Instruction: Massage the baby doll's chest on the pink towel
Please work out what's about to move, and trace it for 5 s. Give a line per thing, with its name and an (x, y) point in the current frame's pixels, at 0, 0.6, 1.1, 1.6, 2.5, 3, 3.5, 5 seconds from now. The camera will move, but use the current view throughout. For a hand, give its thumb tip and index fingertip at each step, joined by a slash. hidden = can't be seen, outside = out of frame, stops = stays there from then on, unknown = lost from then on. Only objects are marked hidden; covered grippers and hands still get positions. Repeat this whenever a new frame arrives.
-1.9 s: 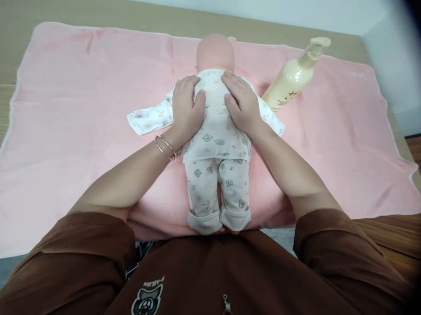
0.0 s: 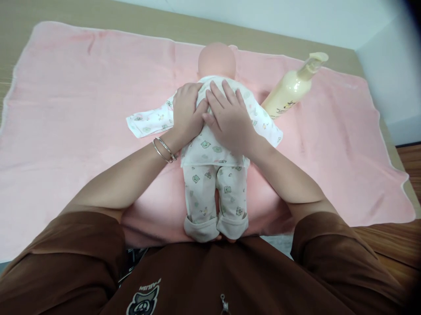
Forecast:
left hand: (211, 94)/(209, 89) (208, 92)/(211, 92) (208, 97)/(206, 90) (224, 106)/(222, 97) (207, 94)/(209, 97) (213, 107)/(219, 102) unknown
right hand: (204, 115)/(203, 93) (205, 112)/(197, 94) (204, 120)/(195, 103) unknown

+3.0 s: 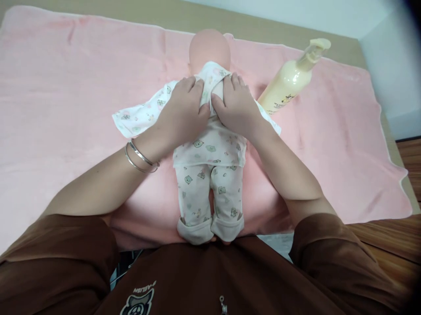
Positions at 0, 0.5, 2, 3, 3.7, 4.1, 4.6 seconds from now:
right hand: (215, 96)/(221, 80) (216, 95)/(211, 99) (215, 89)/(224, 91) (208, 116)/(211, 87) (211, 108)/(217, 83) (216, 97)/(224, 78) (213, 92)/(221, 92)

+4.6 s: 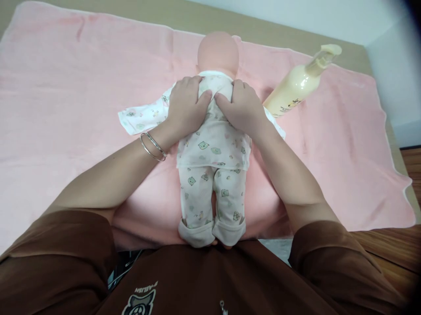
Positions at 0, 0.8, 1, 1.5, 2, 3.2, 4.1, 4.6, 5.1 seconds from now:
left hand: (216, 88)/(206, 78) (208, 83)/(203, 92) (205, 87)/(205, 88) (214, 101)/(217, 103) (213, 95)/(213, 87) (213, 85)/(213, 88) (213, 87)/(215, 87) (209, 97)/(219, 94) (212, 90)/(208, 80)
right hand: (220, 93)/(228, 94) (218, 92)/(227, 93) (218, 91)/(227, 93) (221, 90)/(227, 93) (220, 97)/(220, 95) (217, 116)/(223, 92) (217, 118)/(219, 91) (224, 106)/(224, 81) (222, 92)/(229, 92)

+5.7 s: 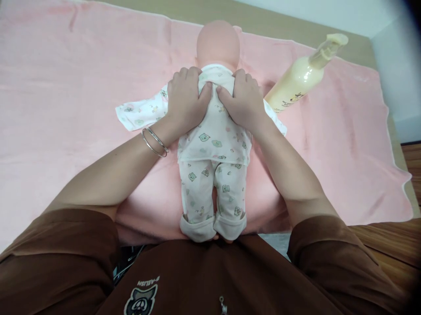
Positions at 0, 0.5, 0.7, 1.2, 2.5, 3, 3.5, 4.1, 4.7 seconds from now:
left hand: (209, 79)/(203, 74) (209, 82)/(207, 76) (214, 100)/(224, 86) (214, 90)/(216, 74) (209, 73)/(211, 85) (221, 103)/(222, 84) (218, 86)/(208, 72) (212, 85)/(203, 81) (215, 87)/(212, 88)
right hand: (221, 86)/(228, 84) (225, 81)/(229, 85) (226, 84)/(229, 86) (228, 95)/(222, 92) (216, 108)/(213, 85) (228, 78)/(228, 88) (222, 90)/(225, 90) (220, 85)/(230, 88) (219, 83)/(229, 88)

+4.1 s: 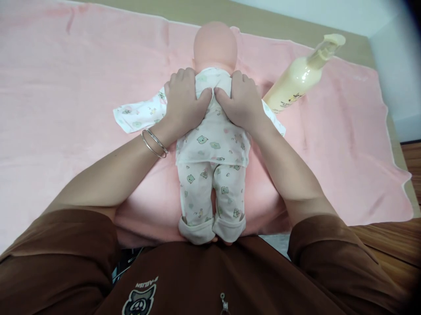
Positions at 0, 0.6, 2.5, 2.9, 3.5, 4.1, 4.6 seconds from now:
left hand: (210, 86)/(201, 82) (213, 88)/(210, 89) (216, 93)/(213, 85) (208, 82)/(206, 74) (193, 63)/(190, 40) outside outside
right hand: (218, 86)/(228, 89) (217, 84)/(227, 89) (216, 91)/(231, 72) (214, 99)/(215, 69) (211, 106)/(207, 69) outside outside/(298, 2)

